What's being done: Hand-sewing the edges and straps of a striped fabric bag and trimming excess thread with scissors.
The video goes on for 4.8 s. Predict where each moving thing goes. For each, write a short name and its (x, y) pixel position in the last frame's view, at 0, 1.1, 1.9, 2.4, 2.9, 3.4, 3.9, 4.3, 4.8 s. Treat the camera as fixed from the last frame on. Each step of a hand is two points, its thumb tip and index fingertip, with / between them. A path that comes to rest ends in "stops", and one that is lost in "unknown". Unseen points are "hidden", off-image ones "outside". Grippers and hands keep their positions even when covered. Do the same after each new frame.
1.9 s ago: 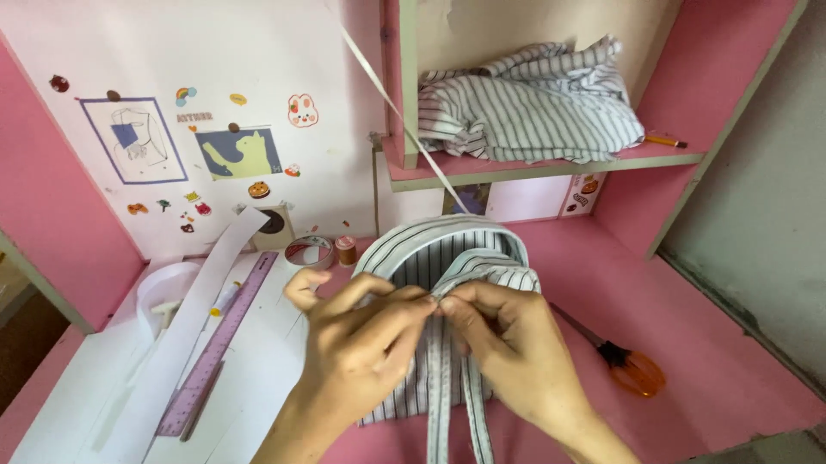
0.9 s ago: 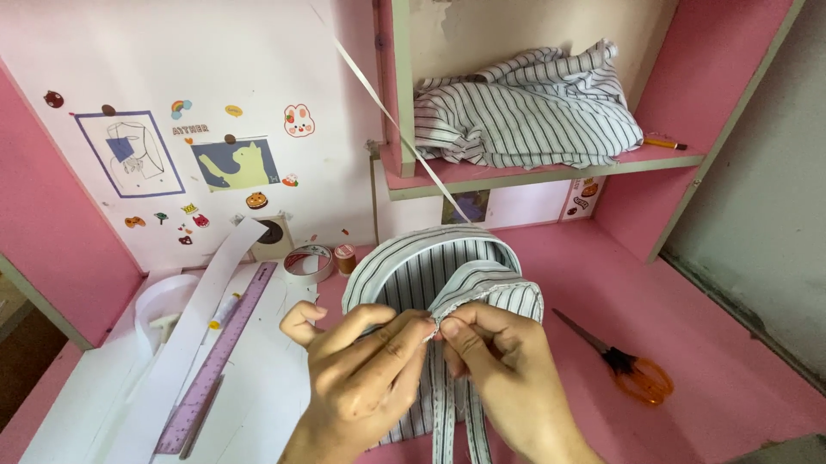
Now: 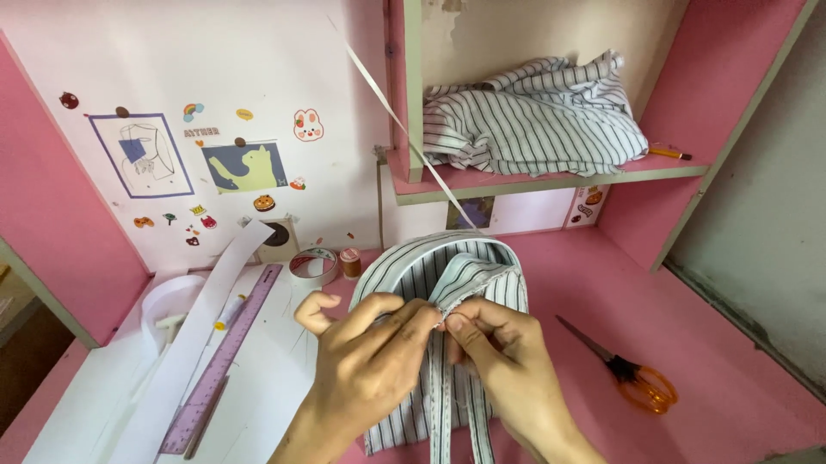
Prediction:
sewing needle with white thread: (443, 318) (440, 303) (438, 292) (466, 286) (442, 284) (539, 228) (581, 287) (588, 271) (464, 303)
left hand: (415, 309)/(433, 316) (427, 302)/(438, 303) (413, 292)/(430, 292) (420, 302)/(437, 304) (432, 308)/(435, 302) (417, 309)/(422, 312) (429, 299)/(427, 284) (421, 288)/(422, 275) (432, 302)/(436, 290)
right hand: (448, 318)/(442, 341) (452, 310)/(436, 314) (446, 297)/(434, 307) (483, 291)/(464, 286) (447, 277)/(442, 290) (557, 219)/(552, 226) (606, 286)/(581, 290) (601, 277)/(583, 283) (480, 307)/(471, 296)

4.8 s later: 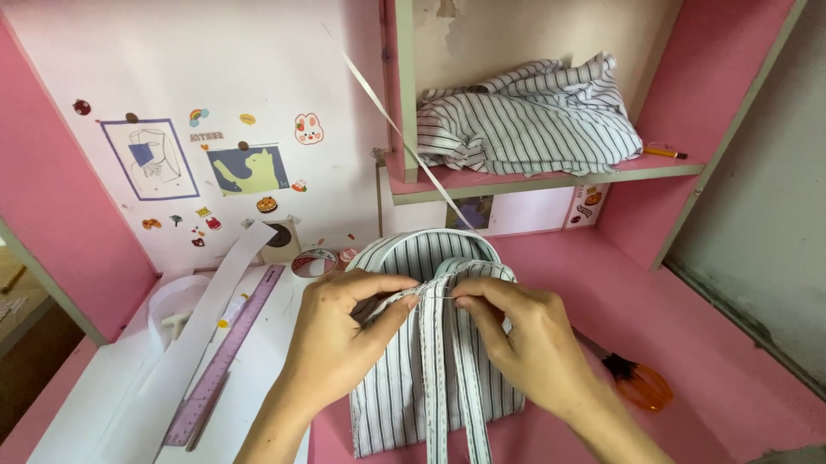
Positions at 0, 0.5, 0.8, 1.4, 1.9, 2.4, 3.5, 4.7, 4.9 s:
striped fabric backpack: (434, 342) (434, 342) (434, 341) (441, 338) (442, 338) (440, 345) (450, 364) (431, 364) (439, 365)
sewing needle with white thread: (448, 298) (439, 301) (448, 293) (466, 298) (577, 189) (644, 204) (680, 248) (294, 307) (337, 362)
left hand: (416, 297)/(420, 286) (402, 313)/(422, 293) (416, 312)/(420, 295) (427, 314)/(432, 302) (423, 296)/(427, 293) (417, 289)/(427, 279) (442, 286)/(455, 283) (272, 229)/(352, 238) (357, 330)/(350, 406)
right hand: (464, 302)/(455, 292) (453, 312)/(439, 308) (459, 304)/(449, 293) (473, 314)/(458, 307) (568, 215)/(559, 216) (643, 248)/(635, 241) (687, 280)/(685, 284) (449, 396)/(456, 353) (450, 431)/(439, 441)

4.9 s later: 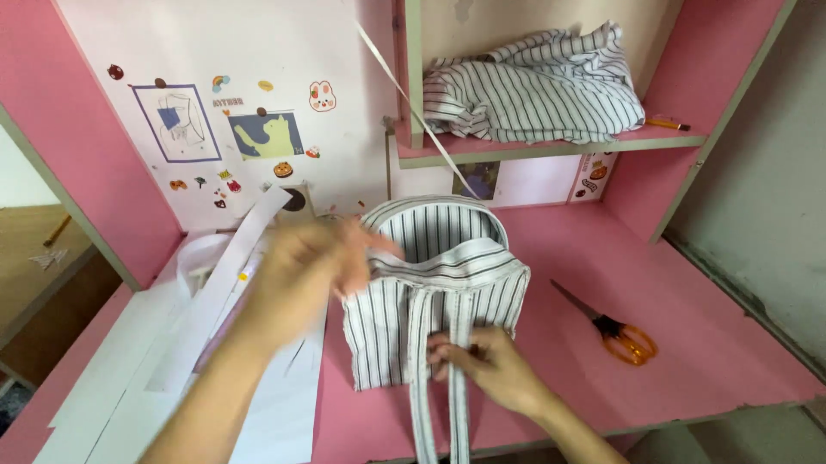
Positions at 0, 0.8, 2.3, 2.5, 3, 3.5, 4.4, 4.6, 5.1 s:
striped fabric backpack: (432, 296) (429, 296) (429, 296) (429, 296) (429, 296) (429, 296) (430, 225) stops
orange-handled scissors: (607, 326) (607, 326) (501, 254) (493, 256) (485, 254) (558, 265) (531, 241) (551, 247) (544, 258)
sewing needle with white thread: (341, 258) (320, 437) (310, 160) (311, 161) (303, 156) (252, 329) (238, 355) stops
left hand: (357, 233)/(350, 293) (358, 412)/(359, 369) (312, 60)/(403, 130) (310, 64)/(401, 127) (295, 58)/(386, 114) (206, 325)/(261, 291) (381, 267)/(326, 219) (375, 282)/(369, 275) (454, 319)/(450, 316)
right hand: (439, 351)/(430, 360) (557, 322)/(555, 322) (528, 292)/(506, 230) (517, 290)/(498, 232) (511, 273)/(480, 238) (546, 300)/(545, 250) (529, 235)/(512, 241) (536, 245)/(542, 242) (526, 259)/(542, 251)

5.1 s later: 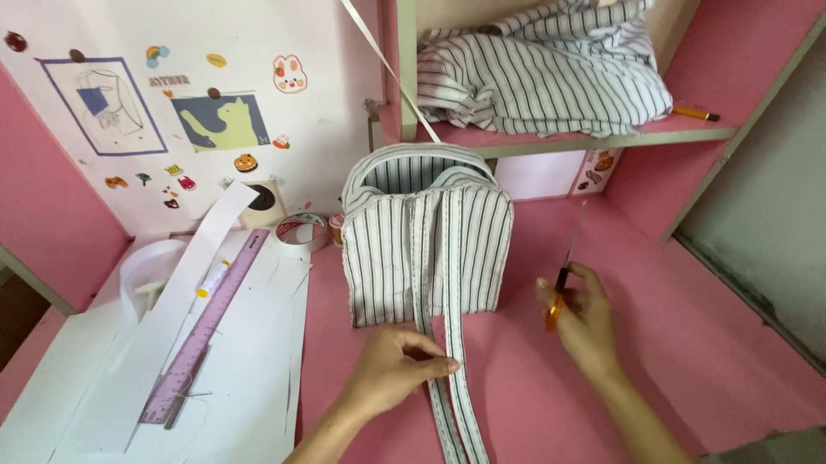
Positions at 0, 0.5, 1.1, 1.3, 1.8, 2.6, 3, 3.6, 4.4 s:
orange-handled scissors: (561, 278) (535, 459) (507, 447) (505, 444) (504, 454) (636, 432) (691, 461) (544, 463) (490, 440)
left hand: (460, 369)/(454, 361) (445, 381)/(453, 377) (444, 367)/(451, 368) (440, 367)/(451, 369) (435, 363)/(444, 364) (459, 365)/(462, 401) (531, 416)/(548, 399) (463, 335)/(458, 343) (442, 341)/(447, 351)
right hand: (542, 282)/(559, 269) outside/(515, 444) (490, 457)/outside (486, 451)/outside outside (648, 445)/(602, 413) outside/(650, 442) outside (481, 449)/outside

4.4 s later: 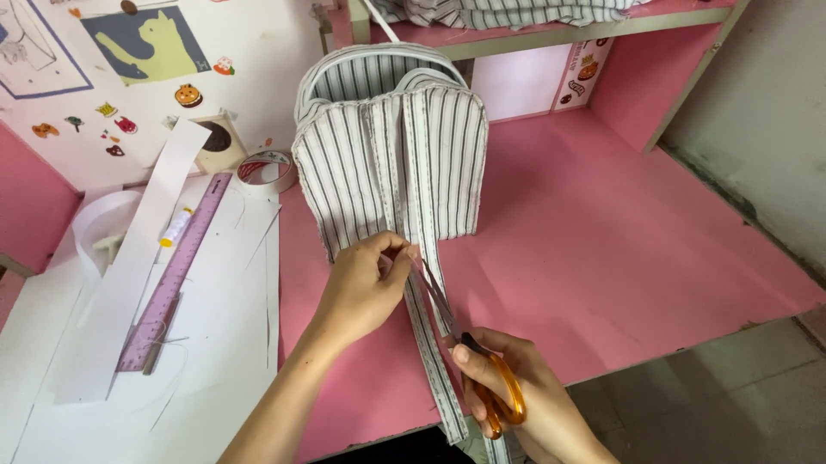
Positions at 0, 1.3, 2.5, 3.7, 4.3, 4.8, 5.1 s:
striped fabric backpack: (392, 157) (392, 157) (390, 155) (392, 154) (396, 155) (391, 138) (393, 152)
orange-handled scissors: (465, 343) (550, 315) (528, 331) (576, 279) (564, 268) stops
left hand: (413, 255)/(419, 265) (540, 363)/(535, 373) (392, 336)/(389, 294) (332, 373)/(325, 328) (402, 303)/(385, 270) (334, 231)/(345, 228) (357, 279)/(365, 273)
right hand: (454, 351)/(452, 369) (529, 334)/(507, 309) (501, 379)/(529, 300) (564, 302)/(589, 275) (501, 296)/(499, 289) (466, 281)/(467, 287) (427, 339)/(433, 347)

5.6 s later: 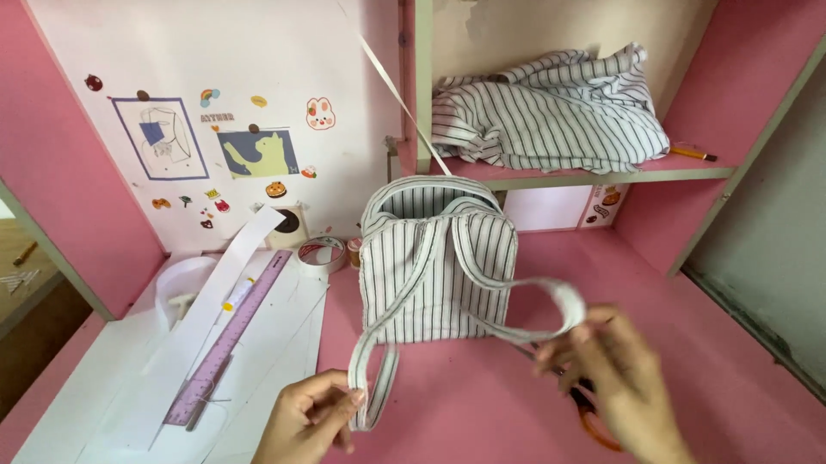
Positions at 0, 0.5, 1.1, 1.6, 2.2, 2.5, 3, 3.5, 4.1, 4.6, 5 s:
striped fabric backpack: (438, 264) (436, 266) (437, 262) (440, 260) (440, 260) (437, 261) (437, 261) (439, 265) (423, 345) (425, 344) (436, 347)
left hand: (365, 401)/(371, 398) (360, 364)/(368, 364) (376, 350)/(374, 349) (377, 357)/(368, 357) (357, 350)/(356, 372) (341, 364)/(343, 372) (353, 374)/(336, 331) (372, 324)/(365, 336) (353, 357)/(338, 375) outside/(431, 449) (368, 320)/(379, 285)
right hand: (574, 337)/(561, 334) (532, 353)/(510, 376) (488, 354)/(484, 339) (484, 338)/(479, 329) (516, 354)/(509, 349) (522, 353)/(517, 344) (515, 327)/(520, 314) (490, 325)/(494, 317) (508, 376)/(499, 335) (529, 440)/(522, 432) (577, 321)/(570, 320)

